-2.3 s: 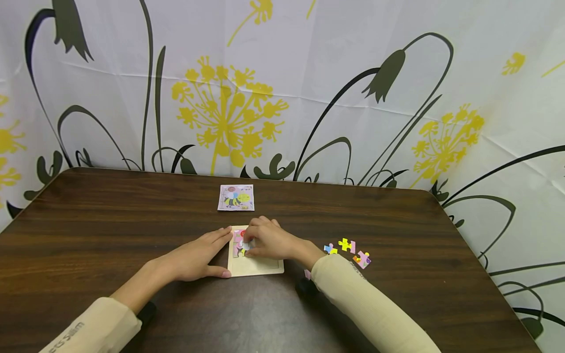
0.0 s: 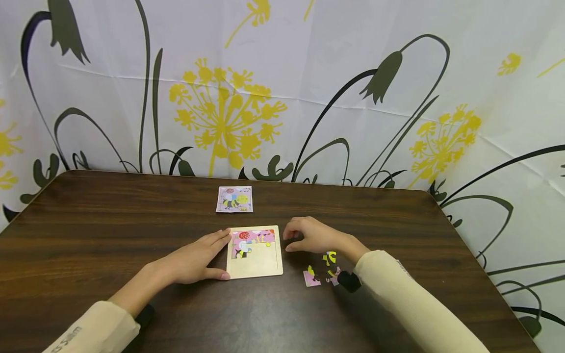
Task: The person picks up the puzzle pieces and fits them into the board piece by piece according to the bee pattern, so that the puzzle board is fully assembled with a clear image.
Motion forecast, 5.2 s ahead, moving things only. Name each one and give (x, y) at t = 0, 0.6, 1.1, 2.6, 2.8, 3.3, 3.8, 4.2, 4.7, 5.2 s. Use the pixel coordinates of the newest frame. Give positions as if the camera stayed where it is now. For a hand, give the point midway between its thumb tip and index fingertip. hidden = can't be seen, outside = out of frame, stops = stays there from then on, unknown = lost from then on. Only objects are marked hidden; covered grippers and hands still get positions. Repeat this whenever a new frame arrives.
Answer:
blue, yellow and black puzzle piece: (329, 256) (329, 256) (329, 256) (328, 253) (327, 253) (325, 251) (322, 246) (311, 246) (296, 244) (272, 245)
right hand: (275, 245) (312, 245) (320, 253) (318, 255) (318, 255) (318, 252) (314, 247) (303, 246) (288, 244) (264, 244)

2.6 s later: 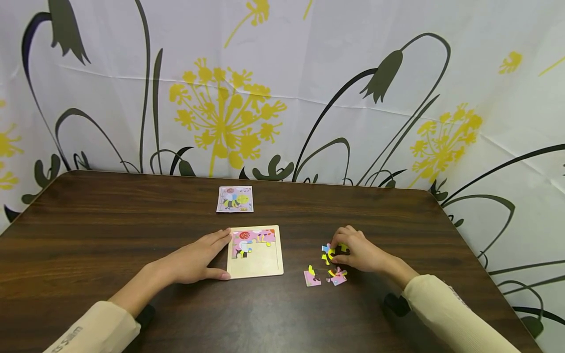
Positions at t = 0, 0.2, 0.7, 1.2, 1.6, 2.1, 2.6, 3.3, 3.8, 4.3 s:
blue, yellow and black puzzle piece: (328, 253) (327, 253) (326, 251) (322, 246) (312, 245) (297, 244) (272, 245) (255, 248) stops
right hand: (319, 255) (318, 255) (318, 252) (314, 247) (303, 246) (288, 244) (265, 244) (248, 248) stops

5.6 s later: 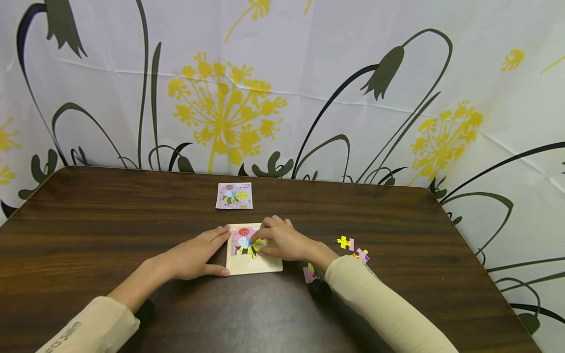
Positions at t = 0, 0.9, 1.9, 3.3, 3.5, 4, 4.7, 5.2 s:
yellow bee face puzzle piece with pink edge: (346, 243) hidden (346, 243) (345, 243) (345, 243) (345, 241) (339, 237) (328, 235)
right hand: (245, 247) (279, 234) (338, 242) (338, 243) (338, 244) (337, 242) (332, 239) (320, 236)

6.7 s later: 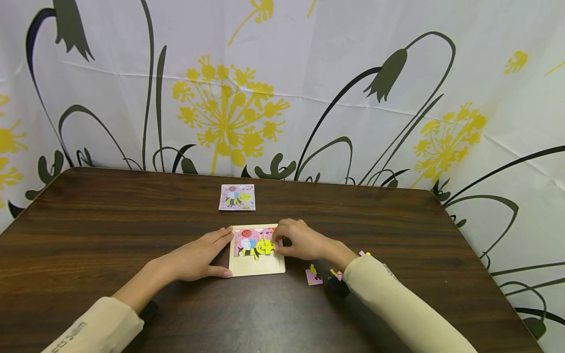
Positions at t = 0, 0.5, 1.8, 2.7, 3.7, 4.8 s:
right hand: (264, 246) (262, 247) (261, 246) (260, 246) (272, 247) (306, 273)

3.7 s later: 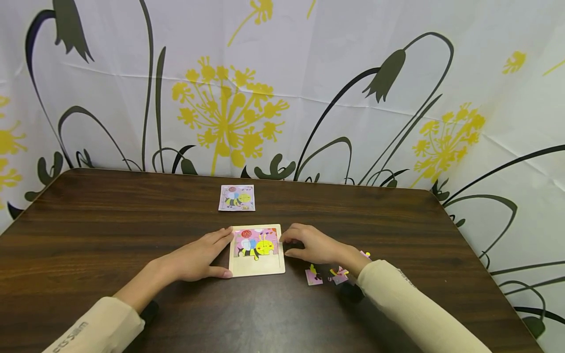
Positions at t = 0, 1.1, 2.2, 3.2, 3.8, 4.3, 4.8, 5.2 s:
pink corner puzzle piece with bee tail: (313, 277) (313, 277) (312, 275) (313, 274) (306, 263) (291, 259) (272, 259) (257, 260)
right hand: (272, 248) (306, 273) (305, 274) (306, 273) (300, 264) (285, 259) (267, 258) (252, 259)

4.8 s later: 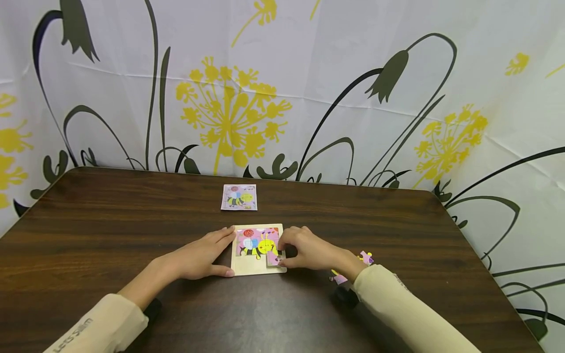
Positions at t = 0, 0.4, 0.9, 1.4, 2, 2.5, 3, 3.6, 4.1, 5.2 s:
pink corner puzzle piece with bee tail: (274, 258) (259, 259) (245, 259) stops
right hand: (269, 257) (254, 258) (241, 259) (238, 261) (237, 259) (236, 259) (236, 261) (237, 261) (249, 257) (326, 270)

